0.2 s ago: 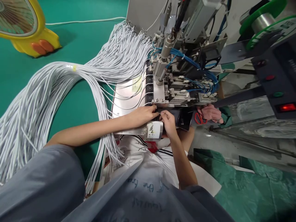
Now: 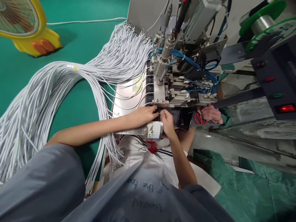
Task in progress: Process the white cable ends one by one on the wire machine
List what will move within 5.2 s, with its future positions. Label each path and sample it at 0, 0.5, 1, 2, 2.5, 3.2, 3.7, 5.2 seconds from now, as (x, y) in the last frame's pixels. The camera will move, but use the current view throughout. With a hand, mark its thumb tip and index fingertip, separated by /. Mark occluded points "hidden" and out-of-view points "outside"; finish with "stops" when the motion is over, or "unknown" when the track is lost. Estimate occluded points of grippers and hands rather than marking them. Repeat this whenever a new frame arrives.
white cable: (150, 109) (145, 111) (130, 121) stops
white cable: hidden hidden hidden hidden hidden (115, 140) hidden (154, 133)
bundle of white cables: (80, 70) (80, 70) (81, 71) (91, 72) (86, 70) (77, 69) stops
left hand: (152, 116)/(157, 114) (143, 114)/(144, 116) (138, 77)/(136, 67) (141, 46)/(138, 40) (139, 66)/(139, 61) (138, 83)/(141, 86) (164, 157)/(168, 145) (158, 138)/(159, 141)
right hand: (161, 111)/(161, 117) (170, 111)/(168, 118) (156, 121)/(155, 128) (155, 123)/(155, 130) (154, 122)/(155, 130) (114, 141)/(114, 140) unknown

